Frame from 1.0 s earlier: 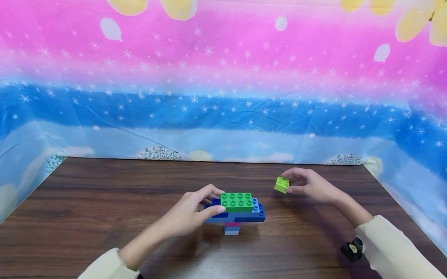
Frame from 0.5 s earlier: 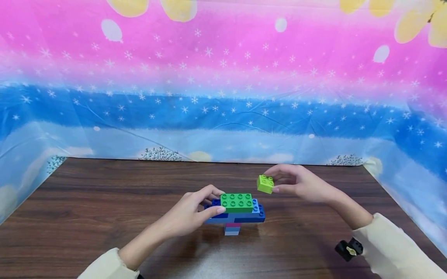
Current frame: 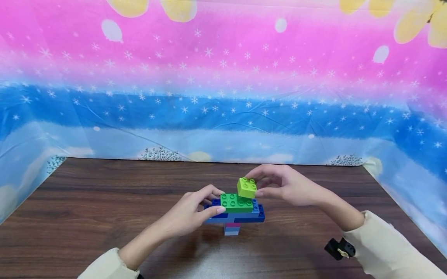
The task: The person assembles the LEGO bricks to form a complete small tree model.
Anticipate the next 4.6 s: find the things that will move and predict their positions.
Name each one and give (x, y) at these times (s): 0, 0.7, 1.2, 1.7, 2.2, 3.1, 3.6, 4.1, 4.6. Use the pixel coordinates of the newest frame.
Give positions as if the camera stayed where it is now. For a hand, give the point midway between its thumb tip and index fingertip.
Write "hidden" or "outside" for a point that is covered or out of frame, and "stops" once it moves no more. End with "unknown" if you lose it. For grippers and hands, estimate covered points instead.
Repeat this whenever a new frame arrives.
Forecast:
small lime green LEGO brick: (247, 188) (237, 196) (238, 196) (238, 196) (238, 196) (238, 197) (238, 197) (236, 195) (241, 177)
blue and green LEGO tree model: (235, 215) (235, 214) (235, 215) (235, 215) (235, 215) (236, 216) (235, 216) (234, 214) (238, 199)
left hand: (221, 199) (221, 200) (221, 199) (227, 192) (228, 193) (228, 194) (225, 198) (212, 204) (215, 190)
right hand: (246, 184) (236, 192) (236, 193) (237, 194) (236, 194) (236, 194) (242, 198) (249, 208) (255, 197)

